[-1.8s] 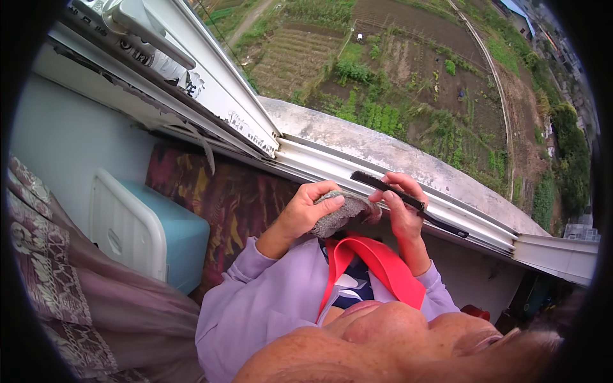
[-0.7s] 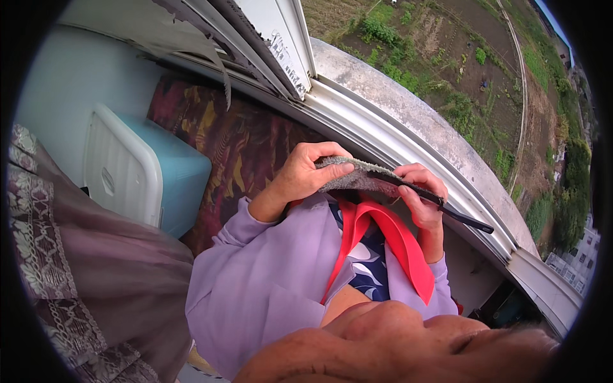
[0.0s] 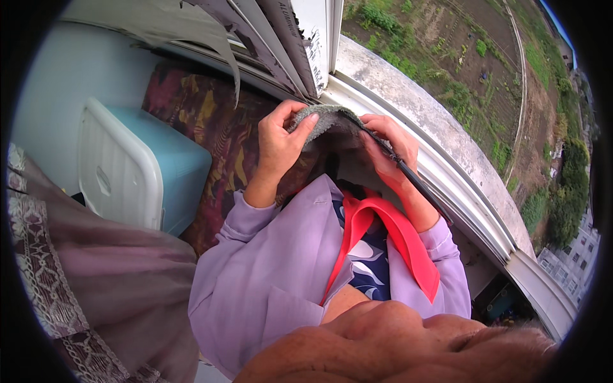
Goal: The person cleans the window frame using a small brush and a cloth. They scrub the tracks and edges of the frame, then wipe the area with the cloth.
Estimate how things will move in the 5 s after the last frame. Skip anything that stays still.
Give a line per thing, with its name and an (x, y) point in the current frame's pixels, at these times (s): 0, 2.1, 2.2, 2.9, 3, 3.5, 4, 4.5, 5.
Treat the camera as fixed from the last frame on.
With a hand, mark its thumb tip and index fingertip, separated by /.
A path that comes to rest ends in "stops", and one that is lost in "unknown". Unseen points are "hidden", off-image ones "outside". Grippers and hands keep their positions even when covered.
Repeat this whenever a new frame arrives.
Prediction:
black crevice brush: (395, 159) (370, 134) (363, 137) (367, 138) (375, 142) (432, 192) (469, 229) (494, 260) (505, 278)
gray cleaning cloth: (328, 121) (307, 115) (307, 115) (332, 122) (339, 126) (399, 156) (443, 204) (474, 242) hidden
left hand: (314, 116)/(309, 113) (305, 103)/(301, 99) (306, 103)/(301, 99) (323, 115)/(329, 111) (332, 119)/(336, 116) (389, 164)/(394, 162) (435, 202)/(437, 200) (470, 236)/(475, 234) (492, 259)/(495, 257)
right hand: (362, 136)/(366, 128) (340, 118)/(343, 113) (337, 120)/(341, 114) (340, 128)/(339, 118) (350, 133)/(346, 123) (407, 176)/(408, 168) (448, 212)/(451, 207) (479, 245)/(483, 239) (496, 265)/(498, 262)

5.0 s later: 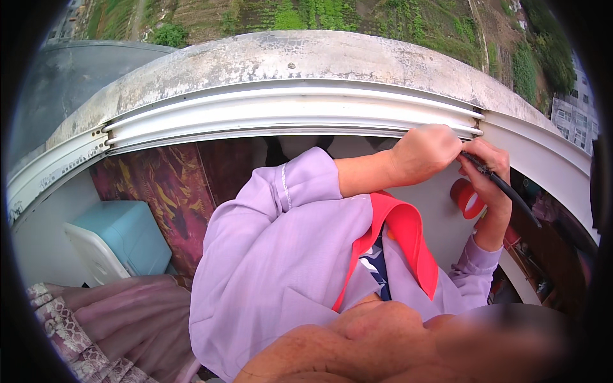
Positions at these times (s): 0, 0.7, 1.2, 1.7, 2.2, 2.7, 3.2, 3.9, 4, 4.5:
black crevice brush: (488, 173) (496, 178) (499, 186) (502, 183) (508, 177) (495, 170) (493, 170) (500, 187) (501, 202) (494, 220)
gray cleaning cloth: hidden hidden (471, 144) (478, 132) (473, 145) (471, 142) (469, 146) (475, 154) (479, 166) (440, 161)
left hand: (446, 151)/(447, 148) (451, 148)/(454, 147) (460, 153)/(461, 152) (465, 147)/(467, 146) (467, 144)/(470, 141) (464, 140)/(469, 134) (462, 144)/(466, 138) (469, 155)/(478, 152) (463, 164)/(478, 163) (433, 187)/(440, 189)
right hand: (462, 157)/(461, 151) (490, 179)/(496, 169) (494, 179)/(499, 174) (498, 174)/(499, 171) (501, 168)/(502, 169) (486, 165)/(493, 162) (484, 162)/(485, 153) (495, 179)/(497, 169) (491, 192)/(493, 181) (483, 210)/(484, 204)

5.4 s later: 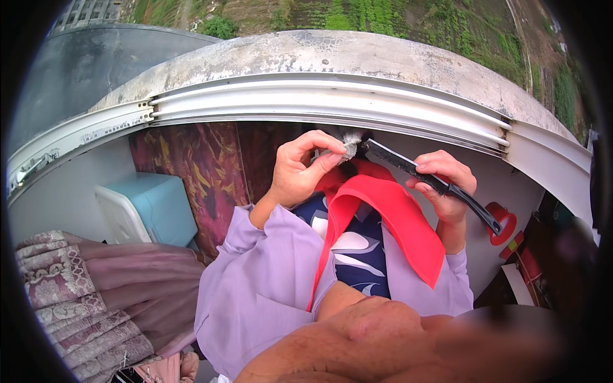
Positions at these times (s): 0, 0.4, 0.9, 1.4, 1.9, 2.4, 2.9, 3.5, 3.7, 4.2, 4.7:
black crevice brush: (431, 180) (407, 183) (396, 185) (410, 179) (395, 178) (403, 182) (408, 172) (401, 160) (400, 156) (405, 150) (398, 161)
gray cleaning cloth: (349, 146) (313, 153) (338, 170) (332, 162) (312, 164) (315, 160) (320, 148) (331, 142) (328, 141) (339, 137) (351, 135)
left hand: (338, 158)/(340, 151) (307, 151)/(308, 134) (329, 181)/(334, 161) (313, 150)/(310, 148) (292, 146)/(302, 138) (268, 140)/(277, 133) (285, 135)/(287, 128) (321, 155)/(310, 143) (328, 145)/(313, 123) (331, 133)/(329, 115) (327, 137)/(336, 124)
right hand: (413, 188)/(421, 170) (388, 198)/(385, 177) (368, 204)/(364, 184) (410, 196)/(397, 171) (399, 194)/(381, 176) (410, 200)/(390, 176) (387, 176)/(388, 159) (375, 158)/(378, 145) (370, 150)/(375, 137) (376, 148)/(378, 136) (378, 158)/(371, 138)

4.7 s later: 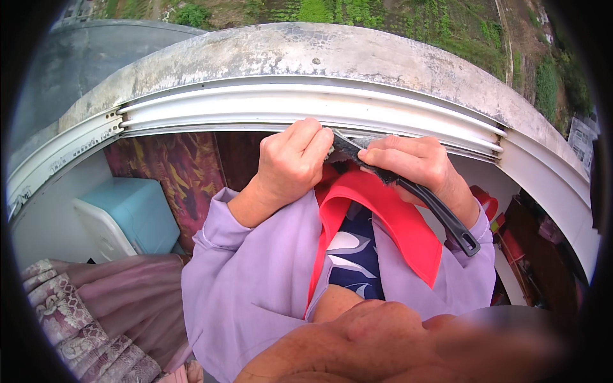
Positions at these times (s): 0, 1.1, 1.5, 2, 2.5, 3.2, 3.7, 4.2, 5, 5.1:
black crevice brush: (397, 179) (465, 183) (409, 175) (436, 170) (506, 193) (512, 201) (478, 206) (212, 148) (158, 139) (156, 143)
gray cleaning cloth: (345, 146) (409, 157) (338, 147) (375, 150) (451, 166) (478, 175) (389, 170) (162, 166) (133, 157) (132, 158)
left hand: (317, 145)/(327, 132) (374, 155)/(388, 148) (324, 140)/(320, 136) (354, 161)/(357, 151) (400, 166)/(418, 159) (448, 186)/(459, 181) (355, 172)/(353, 160) (155, 178)/(150, 176) (130, 169)/(125, 167) (130, 169)/(125, 167)
right hand: (375, 174)/(370, 154) (443, 173)/(448, 164) (387, 168)/(382, 155) (429, 167)/(416, 157) (490, 185)/(491, 176) (507, 191)/(507, 183) (464, 200)/(465, 188) (202, 144)/(183, 141) (153, 139)/(141, 137) (153, 141)/(140, 140)

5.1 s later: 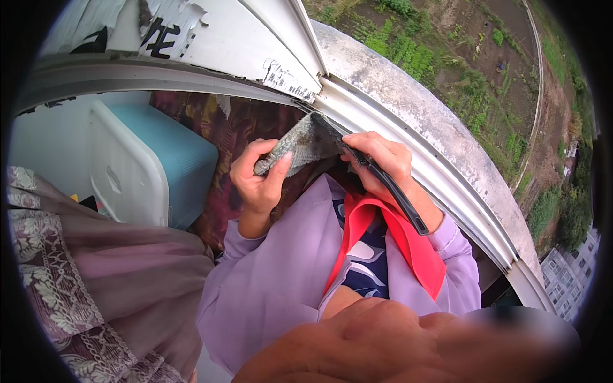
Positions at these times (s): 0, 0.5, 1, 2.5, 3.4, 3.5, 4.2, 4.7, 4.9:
black crevice brush: (368, 162) (350, 145) (411, 189) (503, 299) (454, 224) (446, 218) (406, 159) (480, 255) (499, 275)
gray cleaning cloth: (305, 144) (305, 139) (367, 172) (500, 280) (400, 195) (391, 190) (342, 144) (452, 223) (478, 247)
left hand: (288, 151)/(277, 143) (297, 139)/(289, 131) (360, 182)/(356, 175) (480, 278)/(492, 275) (376, 193)/(372, 182) (367, 188)/(362, 177) (324, 142)/(317, 130) (434, 219)/(446, 210) (456, 239)/(471, 233)
right hand: (351, 151)/(346, 141) (334, 139)/(333, 126) (399, 184)/(399, 173) (503, 296)/(508, 291) (441, 217)/(446, 209) (433, 213)/(438, 203) (385, 152)/(387, 147) (473, 247)/(477, 240) (492, 267)/(496, 262)

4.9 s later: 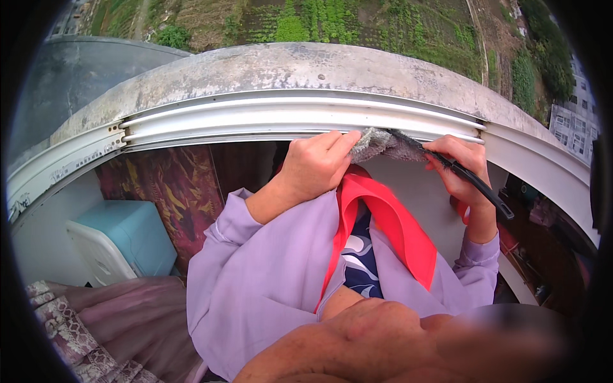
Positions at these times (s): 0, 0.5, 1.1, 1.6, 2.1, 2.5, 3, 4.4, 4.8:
black crevice brush: (450, 164) (487, 185) (497, 220) (431, 183) (194, 144) (166, 138) (273, 129) (314, 96) (298, 102)
gray cleaning cloth: (383, 145) (464, 154) (478, 178) (351, 168) (154, 154) (144, 149) (216, 141) (249, 179) (259, 185)
left hand: (345, 155)/(356, 135) (447, 164)/(447, 160) (455, 192)/(463, 186) (329, 174)/(334, 160) (154, 172)/(145, 167) (148, 155)/(137, 149) (203, 153)/(197, 142) (217, 182)/(222, 173) (246, 187)/(251, 168)
right hand: (432, 159)/(429, 149) (483, 178)/(481, 164) (490, 202)/(492, 195) (404, 184)/(403, 176) (193, 145)/(165, 137) (168, 139)/(149, 135) (273, 131)/(247, 120) (283, 97)/(277, 93) (262, 104)/(256, 100)

